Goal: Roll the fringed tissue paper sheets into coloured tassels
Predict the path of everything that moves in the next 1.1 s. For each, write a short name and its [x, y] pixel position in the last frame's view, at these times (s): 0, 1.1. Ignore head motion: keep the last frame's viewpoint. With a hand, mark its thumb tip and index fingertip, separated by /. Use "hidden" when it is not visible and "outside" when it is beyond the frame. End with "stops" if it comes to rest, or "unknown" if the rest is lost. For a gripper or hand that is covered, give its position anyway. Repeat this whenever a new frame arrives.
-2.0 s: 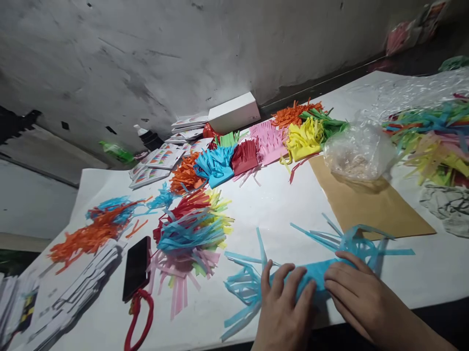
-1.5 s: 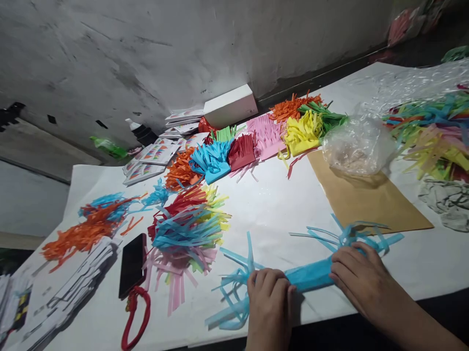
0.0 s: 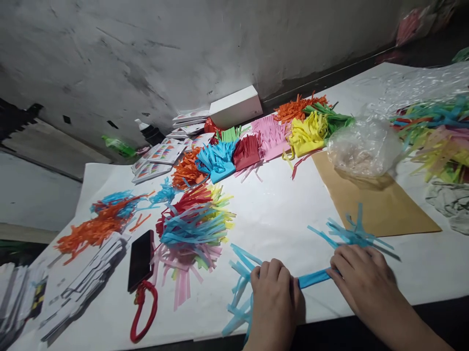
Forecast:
left hand: [286, 277]/[293, 284] [298, 275]/[304, 283]
right hand: [332, 263]/[329, 269] [348, 276]/[342, 284]

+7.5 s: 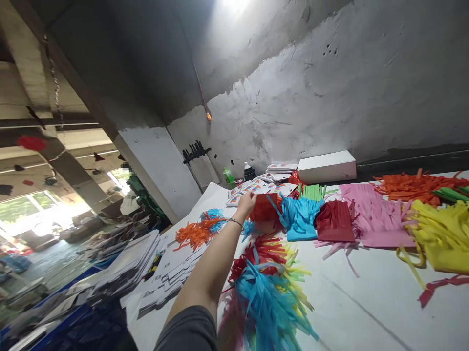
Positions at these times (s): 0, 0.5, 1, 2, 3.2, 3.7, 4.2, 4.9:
stack of orange fringed tissue sheets: [265, 209] [274, 222] outside outside outside [264, 195] [271, 212] [271, 212]
left hand: [261, 197]/[257, 193] [255, 195]/[258, 199] outside outside [275, 318]/[260, 310] [253, 188]/[251, 184] outside outside

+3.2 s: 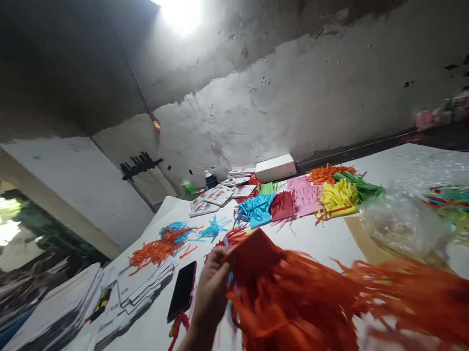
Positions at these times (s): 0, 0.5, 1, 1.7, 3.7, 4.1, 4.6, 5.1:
stack of orange fringed tissue sheets: [282, 288] [227, 198] [234, 210] stops
single orange fringed tissue sheet: hidden hidden [352, 302] [337, 319] [336, 350] [334, 340] [332, 335] [337, 344]
left hand: [236, 256]/[228, 262] [216, 191]/[214, 189] [344, 312]/[354, 272] [287, 294]/[308, 292] outside [309, 339]/outside [309, 327]/[310, 337] [324, 346]/outside

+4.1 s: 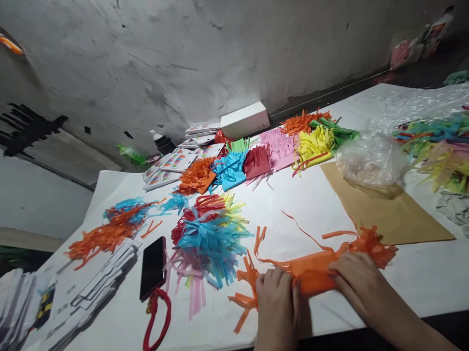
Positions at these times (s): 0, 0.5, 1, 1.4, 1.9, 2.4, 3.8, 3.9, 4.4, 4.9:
single orange fringed tissue sheet: [311, 274] [310, 270] [315, 277] [312, 274] [311, 279] [316, 277] [312, 279] [313, 277] [319, 278] [320, 288]
left hand: [289, 279]/[297, 287] [288, 268]/[290, 276] [303, 282]/[308, 293] [291, 274]/[296, 283] [301, 279]/[308, 285] [292, 278]/[298, 286] [302, 278]/[300, 286] [301, 279]/[301, 287] [297, 277]/[308, 283] [312, 290]/[319, 293]
right hand: [335, 273]/[331, 278] [331, 279]/[315, 275] [338, 278]/[325, 283] [328, 253]/[332, 260] [320, 277]/[314, 286] [339, 262]/[338, 269] [325, 272]/[326, 282] [334, 270]/[331, 280] [331, 266]/[330, 271] [334, 285]/[321, 289]

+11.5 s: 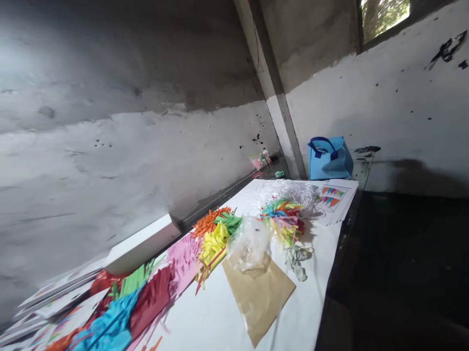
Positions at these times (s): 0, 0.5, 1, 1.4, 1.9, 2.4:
thin white ribbon: hidden [298, 244] outside outside outside outside
right hand: [293, 310]/[281, 301] [283, 284]/[287, 293] [281, 300]/[286, 307] outside [251, 320]/[243, 340] outside

